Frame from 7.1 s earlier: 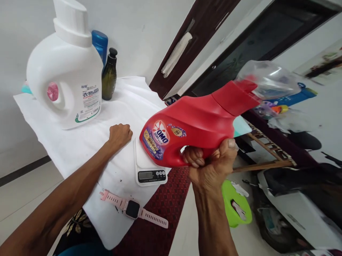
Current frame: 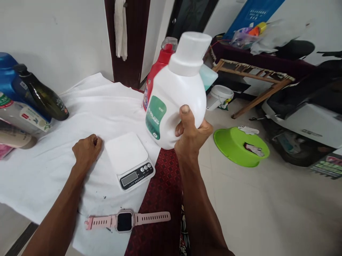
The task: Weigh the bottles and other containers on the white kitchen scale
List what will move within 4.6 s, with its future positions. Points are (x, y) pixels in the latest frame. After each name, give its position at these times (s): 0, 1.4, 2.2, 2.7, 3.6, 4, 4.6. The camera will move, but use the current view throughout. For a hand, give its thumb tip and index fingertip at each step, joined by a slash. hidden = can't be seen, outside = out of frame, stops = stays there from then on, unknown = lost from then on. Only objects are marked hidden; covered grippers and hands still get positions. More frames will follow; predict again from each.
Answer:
white detergent jug with green label: (176, 100) (192, 103) stops
beige squeeze tube: (15, 137) (15, 137) outside (110, 137) (142, 126) (152, 91) (157, 95)
left hand: (97, 139)/(97, 146) (87, 142)/(80, 146) outside (103, 135)/(91, 131) (139, 138)/(127, 133) (151, 101)/(144, 100) (151, 108)/(140, 99)
right hand: (182, 106)/(182, 129) (153, 132)/(149, 143) (148, 132)/(147, 140) (150, 131)/(147, 139) (150, 131)/(146, 137) (151, 130)/(147, 135) (150, 133)/(146, 138)

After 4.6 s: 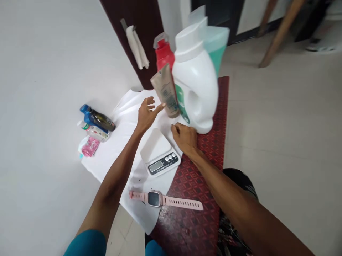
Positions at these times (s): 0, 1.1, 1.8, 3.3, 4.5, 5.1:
dark green pump bottle: (102, 120) (105, 116) (139, 127) (146, 97) (147, 82) (147, 82)
small clear bottle with white cap: (95, 132) (95, 132) (95, 132) (95, 132) (92, 132) (111, 130)
left hand: (162, 104)/(153, 100) (112, 120)/(101, 118) (146, 134)/(133, 126) (152, 102)/(144, 99) (97, 128)/(87, 129) (116, 128)/(107, 126)

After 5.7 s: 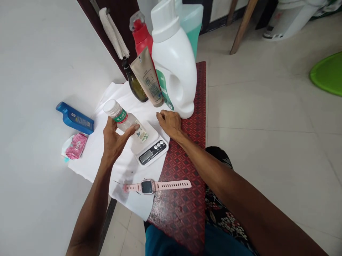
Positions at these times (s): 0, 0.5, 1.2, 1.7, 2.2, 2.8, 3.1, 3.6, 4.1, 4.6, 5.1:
small clear bottle with white cap: (127, 122) (126, 123) (134, 92) (138, 95) stops
pink wet wipes pack: (75, 146) (75, 146) (75, 146) (75, 146) (75, 147) (74, 150) (112, 138) (135, 136) (134, 135) (121, 99) (126, 101)
left hand: (138, 125)/(124, 115) (133, 132)/(116, 116) (144, 96)/(130, 93) (138, 106)/(123, 97) (81, 147)/(61, 146) (82, 148)/(65, 149) (118, 145)/(98, 133) (134, 139)/(114, 119) (135, 139)/(125, 129) (120, 100)/(114, 103) (123, 95)/(113, 93)
right hand: (157, 113)/(157, 121) (159, 119)/(165, 131) (164, 137)/(175, 150) (163, 140)/(171, 152) (159, 141)/(169, 153) (160, 139)/(169, 152) (163, 137)/(171, 150) stops

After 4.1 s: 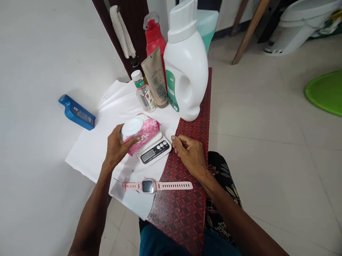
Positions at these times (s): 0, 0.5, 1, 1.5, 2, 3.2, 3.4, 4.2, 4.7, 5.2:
pink wet wipes pack: (139, 132) (126, 96) (132, 99) stops
blue shampoo bottle: (77, 113) (77, 113) (77, 113) (79, 114) (89, 126) (131, 116) (132, 115) (166, 93) (171, 99) (169, 99)
left hand: (140, 136)/(129, 126) (125, 97)/(119, 99) (129, 92)/(118, 89) (87, 117)/(79, 119) (93, 130)/(88, 132) (121, 131)/(106, 116) (123, 123)/(107, 110) (162, 107)/(155, 90) (167, 103)/(165, 91) (126, 99)/(120, 95)
right hand: (172, 137)/(176, 150) (172, 135)/(178, 150) (170, 137)/(177, 152) (169, 139)/(176, 152) (167, 137)/(175, 151) (171, 136)/(177, 151) (171, 136)/(177, 151) (189, 128)/(185, 144) (188, 127)/(185, 143) (181, 130)/(181, 145)

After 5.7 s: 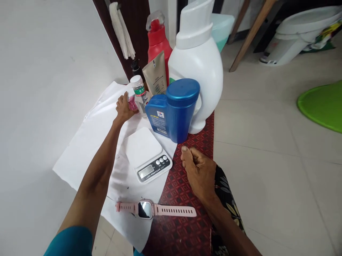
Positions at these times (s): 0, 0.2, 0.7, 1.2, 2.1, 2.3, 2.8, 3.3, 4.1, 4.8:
small clear bottle with white cap: (141, 97) (141, 97) (141, 97) (141, 97) (141, 97) (141, 97) (141, 97) (141, 97) (139, 92) (120, 131)
pink wet wipes pack: (131, 104) (131, 103) (119, 107) (137, 144) (137, 144) (135, 143) (72, 149) (60, 148) (63, 151) (63, 151)
left hand: (138, 112)/(128, 93) (138, 106)/(125, 94) (120, 109)/(109, 112) (135, 149)/(122, 136) (142, 155)/(127, 132) (141, 150)/(120, 130) (79, 150)/(62, 151) (74, 144)/(51, 144) (148, 101)/(139, 99) (130, 140)/(118, 127)

